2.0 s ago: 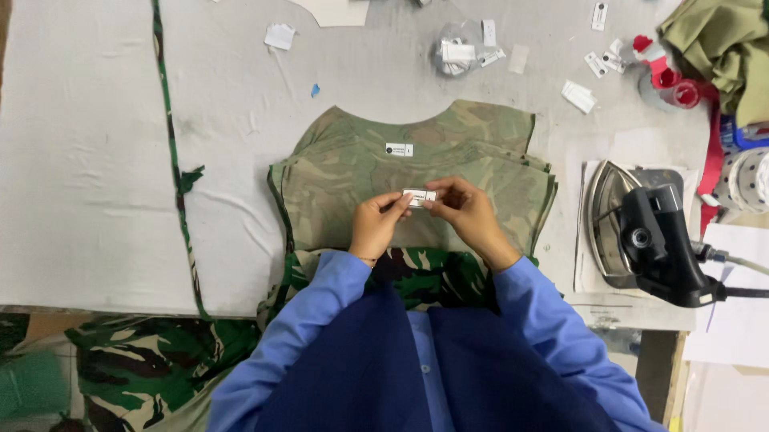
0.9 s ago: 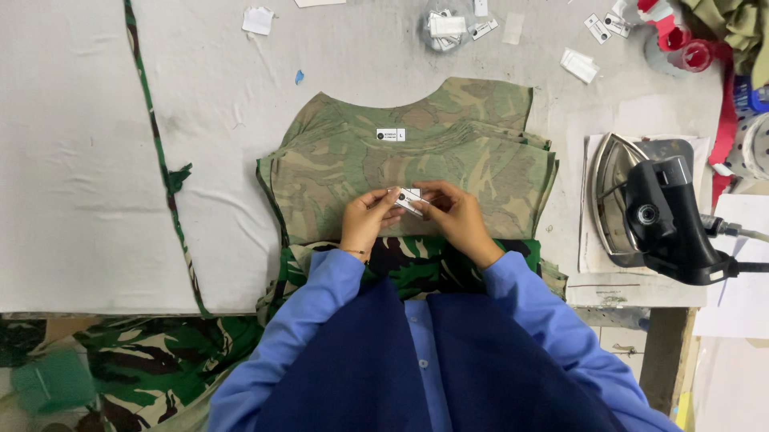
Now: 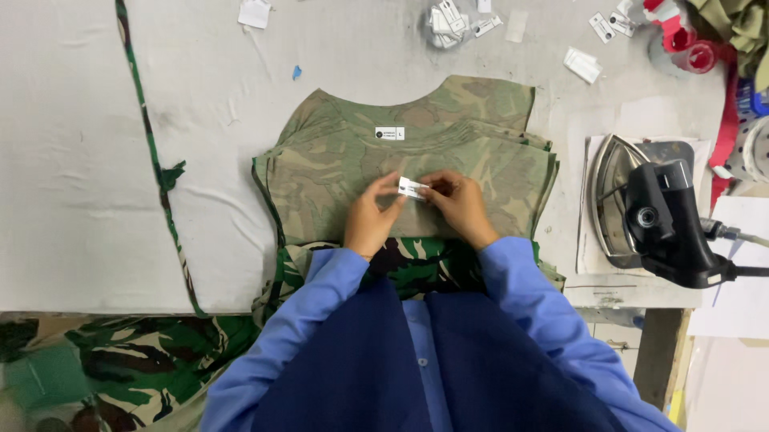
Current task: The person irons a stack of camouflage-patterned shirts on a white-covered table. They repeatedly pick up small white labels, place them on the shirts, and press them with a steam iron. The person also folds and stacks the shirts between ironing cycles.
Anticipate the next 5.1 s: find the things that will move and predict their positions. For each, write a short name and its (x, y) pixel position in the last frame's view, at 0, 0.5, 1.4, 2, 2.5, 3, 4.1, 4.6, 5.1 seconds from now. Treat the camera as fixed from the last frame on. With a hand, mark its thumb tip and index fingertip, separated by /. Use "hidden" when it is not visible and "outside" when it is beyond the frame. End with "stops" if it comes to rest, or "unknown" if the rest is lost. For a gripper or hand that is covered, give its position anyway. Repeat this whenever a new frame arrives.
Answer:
black steam iron: (655, 214) (655, 214) (655, 214) (422, 187) (616, 195) (665, 212) stops
camouflage shirt panel: (415, 262) (415, 262) (415, 262) (415, 262) (415, 262) (416, 286) (422, 207) (423, 203) (414, 202)
left hand: (405, 198)/(397, 175) (399, 191)/(348, 144) (363, 177)/(329, 145) (288, 150)/(288, 143) (288, 152)/(288, 145) (398, 239)/(391, 226) (339, 157)/(327, 151) (334, 149)/(325, 145) (398, 200)/(396, 164)
right hand: (419, 192)/(421, 181) (421, 191)/(453, 180) (618, 168)/(668, 151) (387, 207)/(409, 177) (604, 154)/(624, 169) (439, 284)/(444, 252) (508, 151)/(516, 147) (524, 149)/(529, 148) (432, 217)/(436, 178)

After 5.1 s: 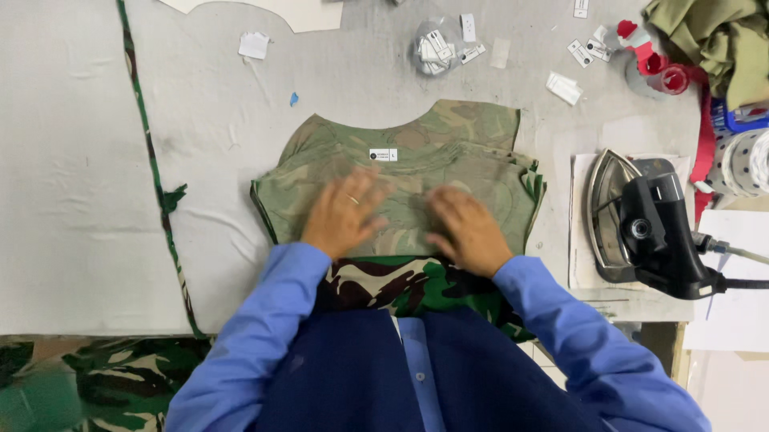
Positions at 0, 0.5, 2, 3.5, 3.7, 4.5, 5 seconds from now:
black steam iron: (646, 226) (646, 226) (646, 226) (391, 204) (454, 203) (654, 231) (654, 231)
small white size label: hidden (438, 40) (405, 205) hidden hidden (406, 211) (406, 211)
left hand: (391, 219)/(389, 184) (364, 186)/(351, 149) (394, 211)/(343, 170) (293, 177)/(291, 165) (292, 177)/(289, 165) (402, 274)/(399, 258) (388, 292)/(395, 281)
right hand: (425, 235)/(428, 198) (446, 54)/(448, 36) (415, 212)/(450, 193) (345, 231)/(359, 195) (414, 213)/(428, 184) (417, 313)/(417, 303) (440, 306)/(432, 299)

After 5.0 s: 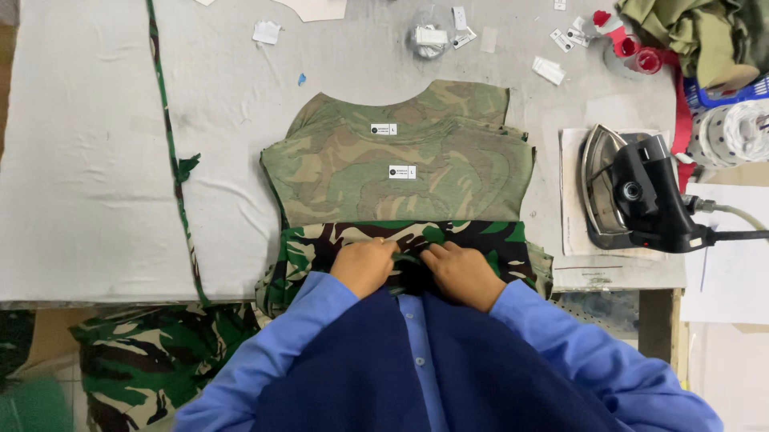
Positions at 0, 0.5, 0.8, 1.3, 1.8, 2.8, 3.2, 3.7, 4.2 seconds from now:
small white size label: hidden hidden hidden hidden (425, 32) (394, 162) (406, 174) stops
camouflage shirt panel: (408, 245) (408, 187) (410, 187) (399, 194) stops
left hand: (387, 256)/(393, 248) (321, 137)/(317, 144) (337, 138)/(326, 140) (363, 169)/(372, 147) (360, 163)/(343, 130) (389, 174)/(379, 173) (385, 178)/(361, 151) (390, 185)/(348, 140) (390, 183)/(349, 141)
right hand: (437, 268)/(429, 262) (499, 157)/(496, 150) (482, 143)/(492, 143) (444, 174)/(458, 142) (420, 39)/(432, 33) (403, 165)/(401, 159) (415, 177)/(417, 170) (411, 184)/(436, 170) (409, 182)/(437, 169)

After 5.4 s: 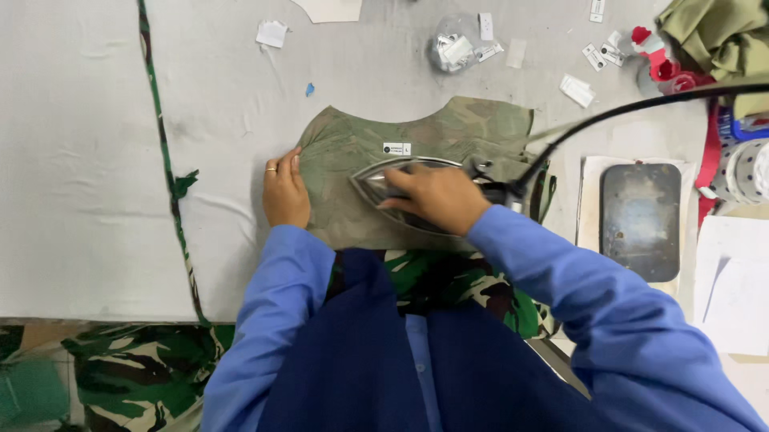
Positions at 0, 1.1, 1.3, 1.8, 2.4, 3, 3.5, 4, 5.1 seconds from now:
black steam iron: (427, 196) (656, 230) stops
camouflage shirt panel: (433, 276) (415, 279) (417, 278) (414, 288) (418, 286) (436, 295) (424, 292) (420, 210) (414, 208)
left hand: (294, 161)/(299, 149) (416, 292)/(408, 284) (420, 300)/(410, 288) (426, 321)/(421, 311) (416, 304)/(413, 304) (382, 297)/(382, 297) (333, 311)/(328, 307) (340, 147)/(336, 149) (325, 165)/(312, 149)
right hand: (383, 208)/(395, 179) (424, 294)/(429, 285) (440, 289)/(440, 287) (445, 318)/(451, 314) (450, 310)/(453, 313) (511, 323)/(497, 313) (528, 317)/(516, 314) (492, 164)/(500, 160) (378, 246)/(377, 215)

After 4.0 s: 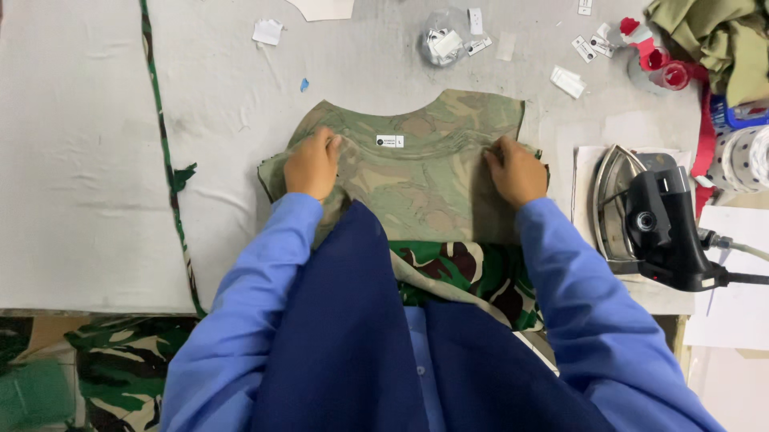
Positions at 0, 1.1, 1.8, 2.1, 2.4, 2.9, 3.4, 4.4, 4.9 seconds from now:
black steam iron: (651, 221) (651, 221) (651, 221) (651, 221) (651, 221) (651, 221) (651, 221) (616, 211) (434, 184)
small white size label: hidden hidden (435, 40) (451, 38) (409, 190) stops
left hand: (335, 138)/(331, 141) (320, 156)/(307, 140) (354, 165)/(334, 131) (362, 174)/(348, 137) (379, 187)/(368, 150) (396, 192)/(346, 149) (395, 193)/(347, 149) (300, 157)/(296, 146) (286, 160)/(292, 148)
right hand: (486, 155)/(494, 151) (371, 233)/(370, 203) (448, 49)/(444, 40) (459, 38)/(457, 31) (419, 188)/(416, 178) (418, 192)/(449, 176) (419, 191)/(449, 177) (594, 175)/(616, 164) (391, 202)/(400, 168)

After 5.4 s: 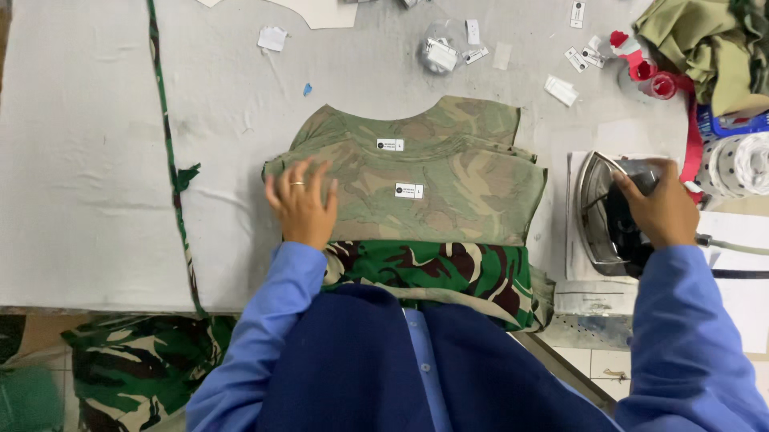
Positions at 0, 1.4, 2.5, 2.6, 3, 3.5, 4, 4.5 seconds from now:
small white size label: hidden hidden hidden hidden (436, 44) (384, 188) (413, 205) (390, 186)
small white size label: hidden hidden hidden hidden hidden hidden (415, 202) (397, 182)
camouflage shirt panel: (423, 268) (414, 200) (408, 195) stops
left hand: (334, 182)/(328, 165) (333, 154)/(325, 152) (379, 198)/(373, 162) (375, 185)/(359, 150) (372, 182)/(357, 147) (388, 188)/(385, 183) (405, 201)/(408, 194) (382, 183)/(381, 180)
right hand: (616, 172)/(650, 168) (504, 159)/(504, 154) (465, 115)/(482, 90) (459, 57)/(460, 47) (448, 42)/(451, 41) (481, 177)/(504, 149) (415, 207)/(419, 192) (401, 190)/(401, 184)

